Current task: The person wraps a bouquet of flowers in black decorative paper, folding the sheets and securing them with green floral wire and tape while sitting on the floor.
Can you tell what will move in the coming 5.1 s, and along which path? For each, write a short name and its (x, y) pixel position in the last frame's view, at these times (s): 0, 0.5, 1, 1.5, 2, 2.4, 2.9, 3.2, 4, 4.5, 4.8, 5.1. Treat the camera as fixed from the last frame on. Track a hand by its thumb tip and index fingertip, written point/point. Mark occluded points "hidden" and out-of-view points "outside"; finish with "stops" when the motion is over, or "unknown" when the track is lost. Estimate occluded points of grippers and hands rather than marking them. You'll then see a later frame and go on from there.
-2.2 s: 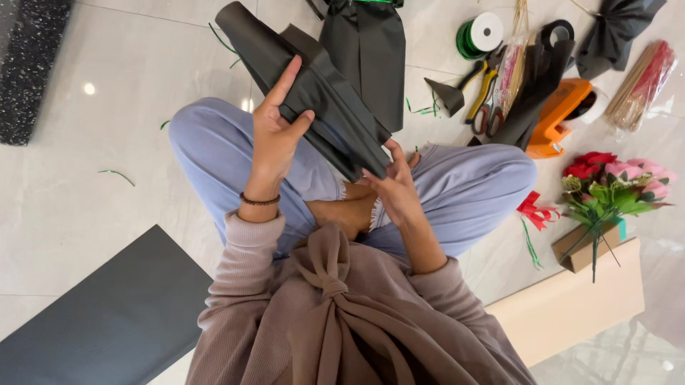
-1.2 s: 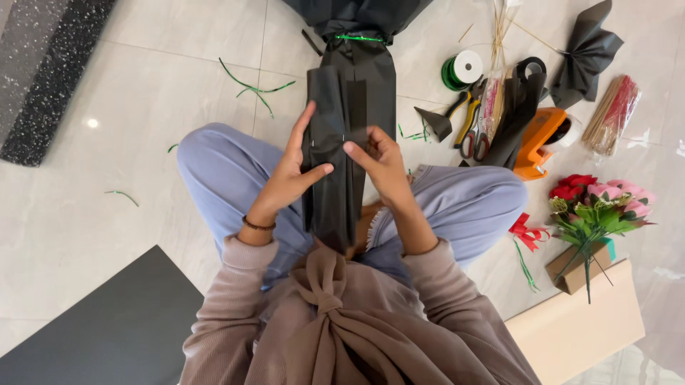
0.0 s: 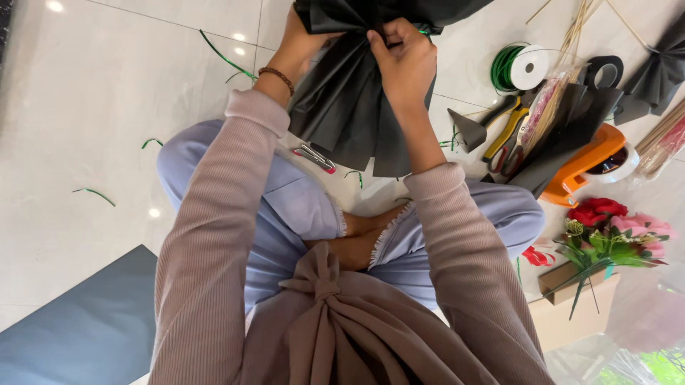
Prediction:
pleated black wrapping paper: (334, 59) (342, 55) (345, 63) (341, 64) (341, 59) (354, 58) (343, 57) (346, 58) (344, 57) (349, 57) stops
strip of clear tape: hidden hidden hidden hidden hidden hidden hidden hidden (572, 205) (499, 106) (386, 35) (383, 32)
left hand: (357, 27)/(339, 17) (372, 31)/(353, 12) (381, 27)/(362, 17) (379, 36)/(360, 15) (375, 34)/(360, 20) (383, 33)/(369, 18) (378, 33)/(364, 17) (379, 32)/(365, 11) (373, 34)/(338, 10) (379, 35)/(364, 16) stops
right hand: (373, 39)/(382, 46) (372, 32)/(384, 45) (374, 47)/(381, 52) (413, 71)/(400, 68) (611, 201)/(609, 194) (413, 62)/(396, 33) (402, 55)/(391, 23) (554, 133)/(552, 120) (566, 210)/(562, 208) (511, 120)/(500, 108) (399, 40)/(399, 44) (392, 33)/(403, 35)

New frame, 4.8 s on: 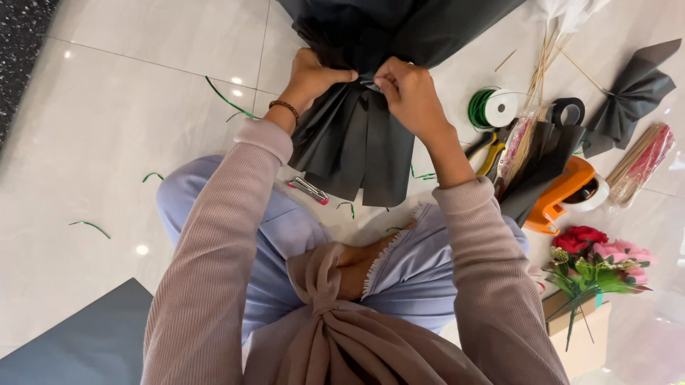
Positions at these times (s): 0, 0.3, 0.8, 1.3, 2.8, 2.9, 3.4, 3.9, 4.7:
pleated black wrapping paper: (340, 96) (340, 99) (337, 100) (336, 104) (338, 102) (338, 102) (333, 93) (460, 237) (517, 302)
strip of clear tape: (369, 81) (367, 79) (365, 76) hidden hidden hidden hidden (488, 250) (528, 308)
left hand: (366, 81)/(353, 68) (366, 81)/(353, 67) (363, 83)/(343, 69) (366, 81)/(346, 68) (361, 77)/(348, 65) (362, 77)/(350, 63) (336, 82)/(313, 64) (453, 239)/(454, 232) (514, 299)/(506, 299)
right hand: (381, 85)/(381, 89) (375, 80)/(385, 81) (367, 78)/(383, 79) (366, 80)/(390, 82) (382, 86)/(383, 86) (380, 86)/(382, 86) (372, 104)/(368, 103) (494, 265)/(508, 263) (539, 331)/(543, 323)

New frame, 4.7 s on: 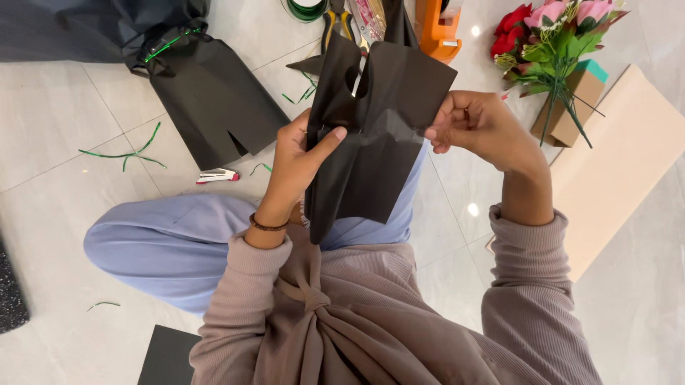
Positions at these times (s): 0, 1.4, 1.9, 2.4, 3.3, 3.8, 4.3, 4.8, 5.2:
pleated black wrapping paper: (369, 134) (379, 155) (382, 150) (375, 149) (337, 152) (320, 171) (322, 167) (301, 153) (285, 161)
strip of clear tape: (405, 133) (420, 148) hidden hidden hidden hidden hidden hidden hidden
left hand: (345, 132)/(339, 137) (410, 152)/(426, 120) (399, 155)/(420, 127) (367, 137)/(365, 133) (342, 164)/(307, 181) (346, 188)/(317, 195) (333, 186)/(291, 202) (292, 167)/(281, 157) (291, 180)/(280, 170)
right hand: (429, 145)/(433, 135) (426, 154)/(428, 157) (443, 125)/(451, 128) (426, 127)/(450, 98) (371, 157)/(432, 86) (343, 182)/(358, 163) (332, 162)/(319, 96) (320, 166)/(324, 150) (297, 162)/(298, 145)

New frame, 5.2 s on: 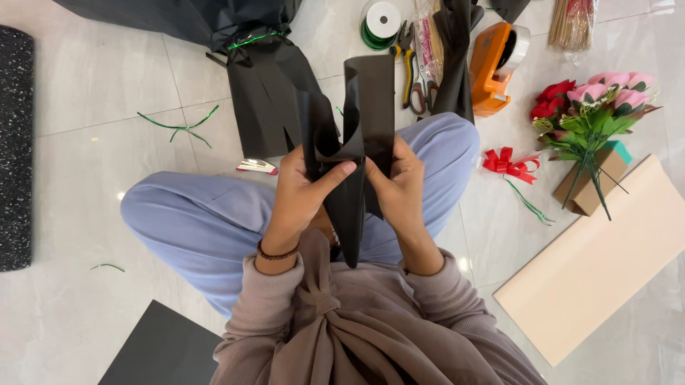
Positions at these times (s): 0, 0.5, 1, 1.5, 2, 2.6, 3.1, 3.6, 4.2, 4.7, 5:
pleated black wrapping paper: (349, 155) (346, 152) (340, 153) (340, 159) (340, 159) (337, 158) (295, 139) (227, 143) (206, 175) (110, 271) (171, 211)
left hand: (350, 174)/(342, 163) (347, 166)/(337, 162) (346, 173)/(336, 162) (338, 175)/(333, 158) (345, 166)/(340, 158) (344, 165)/(331, 144) (309, 146)/(296, 139) (230, 147)/(214, 155) (188, 165)/(161, 171) (37, 266)/(27, 269) (181, 209)/(159, 206)
right hand: (359, 160)/(365, 144) (363, 163)/(366, 146) (361, 163)/(360, 156) (367, 164)/(367, 156) (359, 165)/(357, 161) (360, 163)/(357, 164) (429, 97)/(418, 95) (351, 87)/(353, 70) (517, 172)/(539, 162) (448, 156)/(445, 146) (249, 162)/(242, 149)

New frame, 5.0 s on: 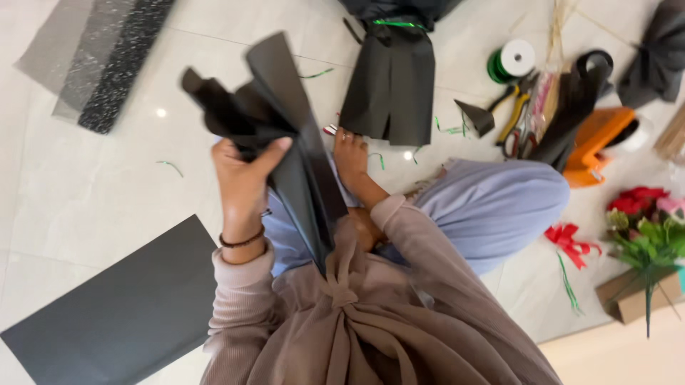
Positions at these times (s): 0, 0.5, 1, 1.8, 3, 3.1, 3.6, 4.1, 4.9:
pleated black wrapping paper: (278, 144) (352, 134) (377, 161) (362, 133) (387, 152) (420, 146) outside (614, 300) (464, 103)
pleated black wrapping paper: (567, 115) (567, 115) (567, 115) (567, 115) (567, 115) (567, 115) (567, 115) (585, 104) (365, 112)
small pink and silver stapler: (336, 132) (400, 168) (418, 188) (410, 154) (382, 174) stops
left hand: (287, 147)/(271, 136) (343, 151)/(335, 141) (375, 162)/(367, 165) (367, 144)/(350, 145) (373, 141)/(372, 136) (394, 138)/(394, 126) (560, 156)/(542, 128) (578, 109)/(596, 89) (355, 107)/(357, 101)
right hand: (340, 136)/(340, 122) (390, 196)/(395, 138) (397, 198)/(407, 167) (398, 168)/(402, 148) (400, 144)/(406, 141) (432, 138)/(439, 138) outside (645, 304)/(654, 303) (420, 97)/(417, 89)

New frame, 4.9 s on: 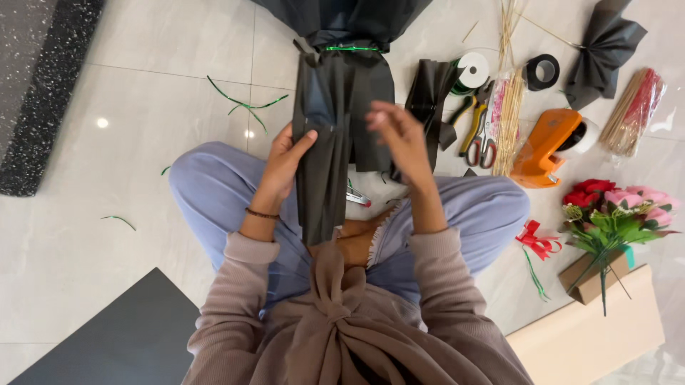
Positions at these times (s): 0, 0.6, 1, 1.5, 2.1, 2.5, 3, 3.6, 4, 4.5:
pleated black wrapping paper: (325, 139) (321, 84) (316, 78) (321, 77) stops
left hand: (314, 138)/(315, 129) (318, 64)/(316, 67) (323, 53)/(311, 52) (330, 53)/(325, 56) (339, 53)/(323, 51) (339, 49)/(324, 49) unknown
right hand: (381, 122)/(376, 111) (331, 67)/(345, 72) (337, 55)/(345, 65) (334, 51)/(342, 62) (339, 51)/(346, 54) (344, 49)/(347, 53) (341, 49)/(346, 56) (353, 50)/(346, 49) (316, 46)/(320, 30) unknown

